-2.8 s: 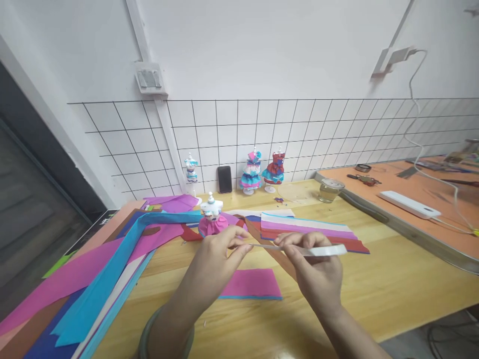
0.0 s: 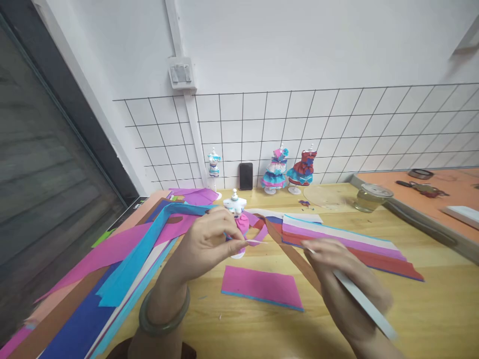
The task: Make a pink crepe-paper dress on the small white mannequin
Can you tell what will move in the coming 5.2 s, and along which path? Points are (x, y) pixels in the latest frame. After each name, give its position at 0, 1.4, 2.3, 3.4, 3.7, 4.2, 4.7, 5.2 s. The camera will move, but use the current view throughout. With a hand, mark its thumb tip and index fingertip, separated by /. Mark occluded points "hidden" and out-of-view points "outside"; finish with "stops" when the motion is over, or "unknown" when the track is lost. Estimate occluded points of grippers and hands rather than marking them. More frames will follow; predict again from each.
white tape roll: (362, 301) (288, 225) (306, 255) (292, 258) (293, 257) (296, 256) (310, 268) (304, 277)
small white mannequin with pink skirt: (237, 219) (237, 219) (235, 226) (226, 220) (230, 218) (231, 220) stops
left hand: (249, 242)/(245, 249) (224, 208)/(223, 213) (235, 214)/(222, 188) (229, 207)/(223, 192) (233, 210)/(225, 191) (225, 201)/(206, 183) (277, 252)/(276, 248) (303, 287)/(289, 288)
right hand: (312, 259)/(311, 262) (255, 208)/(263, 197) (260, 254)/(259, 238) (262, 263)/(261, 252) (262, 260)/(261, 251) (265, 252)/(264, 243) (279, 262)/(272, 243) (268, 295)/(263, 290)

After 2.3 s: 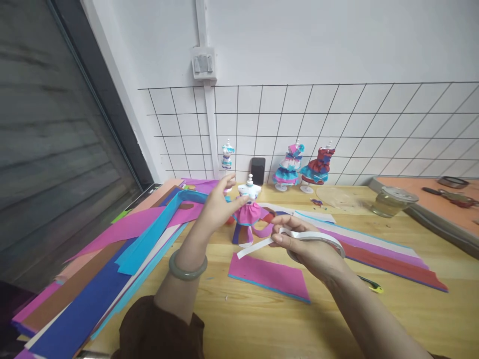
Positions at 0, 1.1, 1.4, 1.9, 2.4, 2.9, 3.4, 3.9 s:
white tape roll: (320, 240) (303, 249) (304, 248) (311, 245) (332, 257) (329, 265) (324, 252) (326, 259)
small white mannequin with pink skirt: (248, 210) (238, 205) (241, 204) stops
left hand: (249, 198)/(237, 174) (243, 192)/(237, 179) (246, 195)/(239, 178) (240, 184)/(223, 166) (290, 235)/(289, 233) (314, 270)/(299, 272) (307, 254)/(298, 255) (310, 264)/(298, 264)
right hand: (272, 235)/(271, 224) (272, 247)/(271, 239) (272, 245)/(271, 238) (276, 238)/(275, 230) (290, 246)/(283, 230) (277, 277)/(272, 272) (278, 262)/(275, 259) (281, 276)/(272, 271)

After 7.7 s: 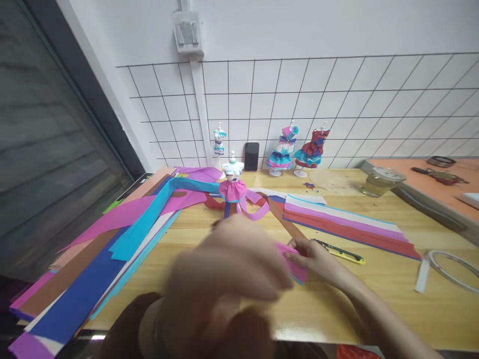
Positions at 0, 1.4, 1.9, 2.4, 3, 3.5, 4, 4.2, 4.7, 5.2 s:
pink crepe rectangle with blue edge: (292, 261) (265, 229) (271, 224) (270, 224) (269, 224) (265, 226) (268, 231) (266, 230) (270, 231) (271, 234)
multicolor striped crepe sheet: (347, 225) (347, 225) (347, 225) (347, 225) (347, 225) (347, 225) (346, 224) (348, 224) (348, 211) (337, 224)
left hand: (296, 279)/(312, 277) (261, 224)/(255, 222) (278, 239)/(275, 239) (274, 238)/(273, 237) (275, 239)/(272, 237) (268, 240)/(267, 238) (268, 246)/(269, 244) (266, 244)/(269, 242) (273, 250)/(279, 251) (279, 256)/(279, 262)
right hand: (285, 255)/(290, 258) (275, 245)/(269, 242) (282, 245)/(272, 238) (283, 246)/(275, 244) (282, 247)/(274, 246) (299, 227)/(289, 225) (316, 222)/(310, 213) (317, 221)/(309, 214) (338, 207)/(337, 205) (302, 220)/(299, 221)

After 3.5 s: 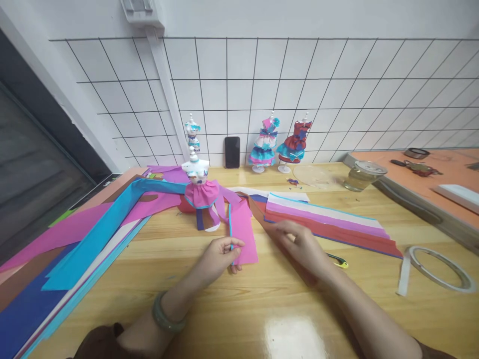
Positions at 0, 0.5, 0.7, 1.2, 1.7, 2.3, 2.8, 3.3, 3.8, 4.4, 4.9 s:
pink crepe rectangle with blue edge: (242, 233) (245, 238) (243, 238) (246, 240) (247, 244) (249, 276) (249, 276) (249, 276) (249, 276) (245, 272) (244, 267)
multicolor striped crepe sheet: (329, 222) (329, 225) (331, 224) (330, 211) (319, 228) (293, 236) (290, 241) (286, 243) (279, 245) (310, 223) (334, 209)
left hand: (244, 250)/(245, 246) (244, 257)/(248, 253) (242, 255)/(247, 251) (248, 263)/(255, 263) (254, 272)/(255, 278) (229, 229)/(239, 259) (234, 236)/(228, 253) (232, 236)/(229, 249) (235, 241)/(233, 247) (243, 249)/(247, 245) (235, 245)/(237, 235)
right hand: (280, 232)/(269, 229) (299, 222)/(293, 213) (300, 222)/(292, 214) (320, 207)/(319, 205) (283, 223)/(280, 225) (265, 251)/(257, 253) (260, 263)/(250, 264) (274, 253)/(272, 254) (335, 248)/(327, 241) (363, 204)/(352, 199) (380, 182)/(366, 172)

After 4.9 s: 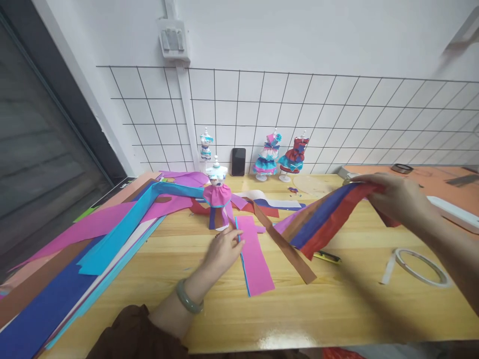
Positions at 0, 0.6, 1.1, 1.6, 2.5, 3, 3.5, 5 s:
pink crepe rectangle with blue edge: (254, 256) (265, 268) (265, 252) (266, 232) (266, 232) (266, 232) (266, 232) (276, 263)
multicolor striped crepe sheet: (329, 212) (326, 196) (279, 247) (275, 276) (268, 273) (279, 273) (274, 282) (333, 216)
left hand: (244, 241)/(245, 234) (254, 255)/(259, 254) unknown
right hand: (365, 189)/(354, 181) (347, 162)/(338, 148) (346, 227)/(327, 209) (328, 277)/(308, 265) (331, 284)/(314, 278) (289, 244)/(279, 227) (303, 288)/(295, 284) (336, 206)/(336, 208)

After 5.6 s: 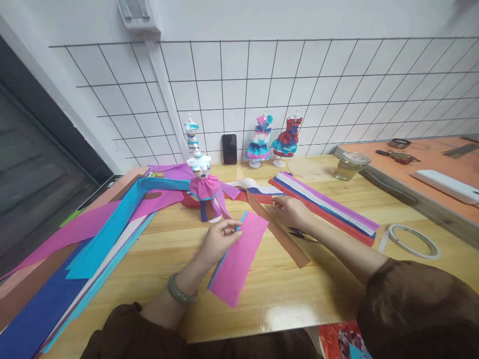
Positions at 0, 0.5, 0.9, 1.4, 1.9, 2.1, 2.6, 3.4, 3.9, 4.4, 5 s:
pink crepe rectangle with blue edge: (239, 256) (239, 266) (236, 259) (234, 254) (238, 251) (239, 250) (245, 256) (247, 260) (250, 264) (252, 266) (255, 268)
narrow curled pink crepe strip: (223, 205) (223, 205) (223, 205) (223, 205) (223, 205) (223, 205) (220, 204) (231, 197) (233, 192) (234, 190) (239, 192)
cream crepe strip: (258, 185) (258, 185) (258, 185) (258, 185) (258, 185) (258, 185) (258, 185) (258, 185) (258, 185) (259, 183) (265, 172)
left hand: (245, 233)/(243, 226) (248, 239)/(247, 223) (243, 230)/(241, 234) (237, 227)/(237, 221) (236, 226)/(238, 221) (235, 223)/(236, 220) (235, 224)/(236, 221) (236, 229)/(234, 219) (233, 235)/(236, 219) (233, 235)/(237, 218) (236, 239)/(241, 223)
right hand: (274, 208)/(271, 206) (263, 204)/(261, 205) (261, 195)/(257, 190) (269, 195)/(264, 190) (248, 234)/(250, 239) (243, 258)/(239, 259) (250, 269)/(248, 271) (255, 275)/(253, 280) (262, 278)/(255, 279) (259, 187)/(260, 187) (277, 173)/(275, 172)

